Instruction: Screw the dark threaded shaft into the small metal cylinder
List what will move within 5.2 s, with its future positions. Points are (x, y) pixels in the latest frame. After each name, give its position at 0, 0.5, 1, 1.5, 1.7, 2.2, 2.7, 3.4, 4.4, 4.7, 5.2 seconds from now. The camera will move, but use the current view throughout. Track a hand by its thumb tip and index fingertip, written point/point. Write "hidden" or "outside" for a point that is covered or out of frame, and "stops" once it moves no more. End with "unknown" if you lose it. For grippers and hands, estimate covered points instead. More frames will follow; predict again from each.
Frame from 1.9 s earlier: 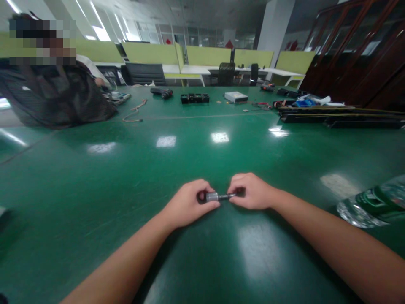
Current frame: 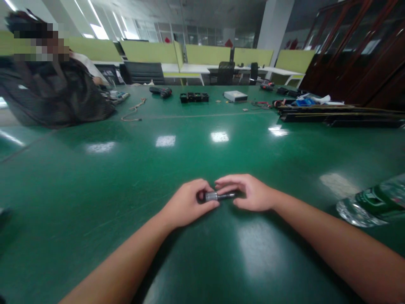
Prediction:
right hand: (236, 203)/(216, 184) (227, 199)/(222, 197) (223, 201)/(218, 198) (223, 201)/(220, 199) (224, 201)/(221, 199) (226, 201)/(222, 199) (228, 201)/(224, 199) (231, 199)/(228, 198) (237, 195)/(235, 194) (239, 194)/(237, 194) (232, 201)/(219, 189)

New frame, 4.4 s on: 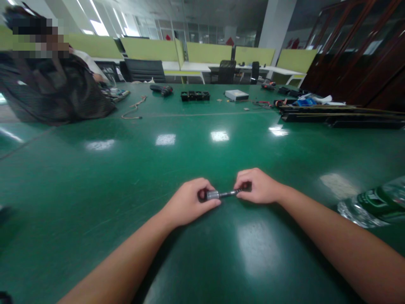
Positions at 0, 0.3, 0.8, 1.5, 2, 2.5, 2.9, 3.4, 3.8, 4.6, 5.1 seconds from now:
right hand: (239, 195)/(237, 194) (241, 194)/(239, 193) (234, 200)/(220, 188) (225, 200)/(221, 197) (227, 200)/(222, 198) (229, 200)/(223, 198) (230, 200)/(225, 198) (227, 202)/(225, 198) (229, 200)/(227, 198) (232, 200)/(231, 198) (233, 199)/(233, 198)

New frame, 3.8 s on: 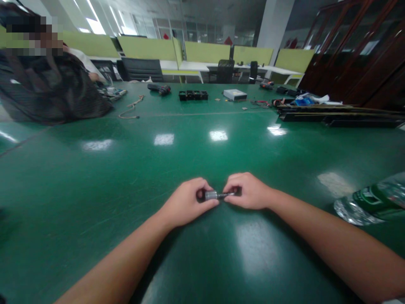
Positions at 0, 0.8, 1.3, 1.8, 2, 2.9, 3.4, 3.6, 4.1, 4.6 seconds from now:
right hand: (227, 200)/(225, 198) (230, 199)/(229, 197) (231, 199)/(231, 197) (234, 198)/(233, 196) (235, 197)/(234, 196) (232, 199)/(229, 196) (229, 202)/(222, 195) (225, 202)/(220, 197) stops

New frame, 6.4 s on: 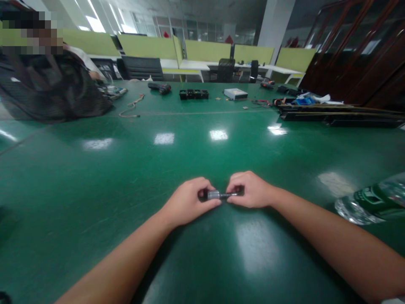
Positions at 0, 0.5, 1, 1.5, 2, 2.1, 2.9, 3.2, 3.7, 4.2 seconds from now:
right hand: (229, 201)/(229, 198) (231, 200)/(231, 198) (232, 199)/(233, 198) (233, 198)/(233, 197) (236, 197)/(235, 195) (236, 197)/(235, 195) (235, 196)/(235, 194) (232, 203)/(218, 189) (230, 199)/(222, 193) (227, 200)/(220, 194)

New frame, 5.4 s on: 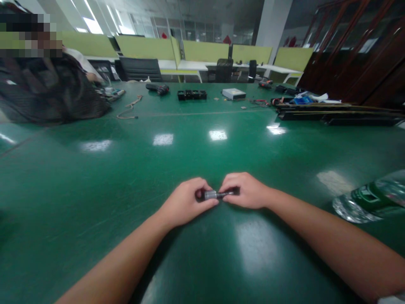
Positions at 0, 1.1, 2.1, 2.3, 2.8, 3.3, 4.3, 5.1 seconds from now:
right hand: (226, 199)/(219, 197) (226, 200)/(224, 197) (230, 199)/(230, 197) (232, 198)/(232, 196) (236, 194)/(236, 193) (235, 195)/(235, 194) (223, 202)/(218, 195) (223, 201)/(218, 197)

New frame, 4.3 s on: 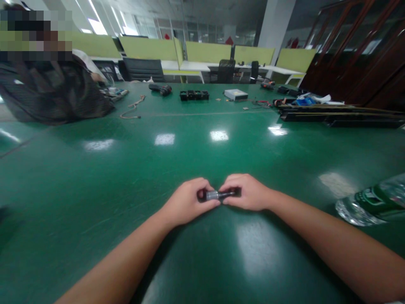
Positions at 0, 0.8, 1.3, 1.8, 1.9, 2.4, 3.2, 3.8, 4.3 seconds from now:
right hand: (225, 202)/(220, 195) (225, 201)/(220, 197) (226, 201)/(221, 197) (227, 201)/(222, 197) (227, 201)/(222, 197) (226, 200)/(223, 197) (230, 198)/(229, 196) (232, 197)/(232, 196) (234, 196)/(234, 195)

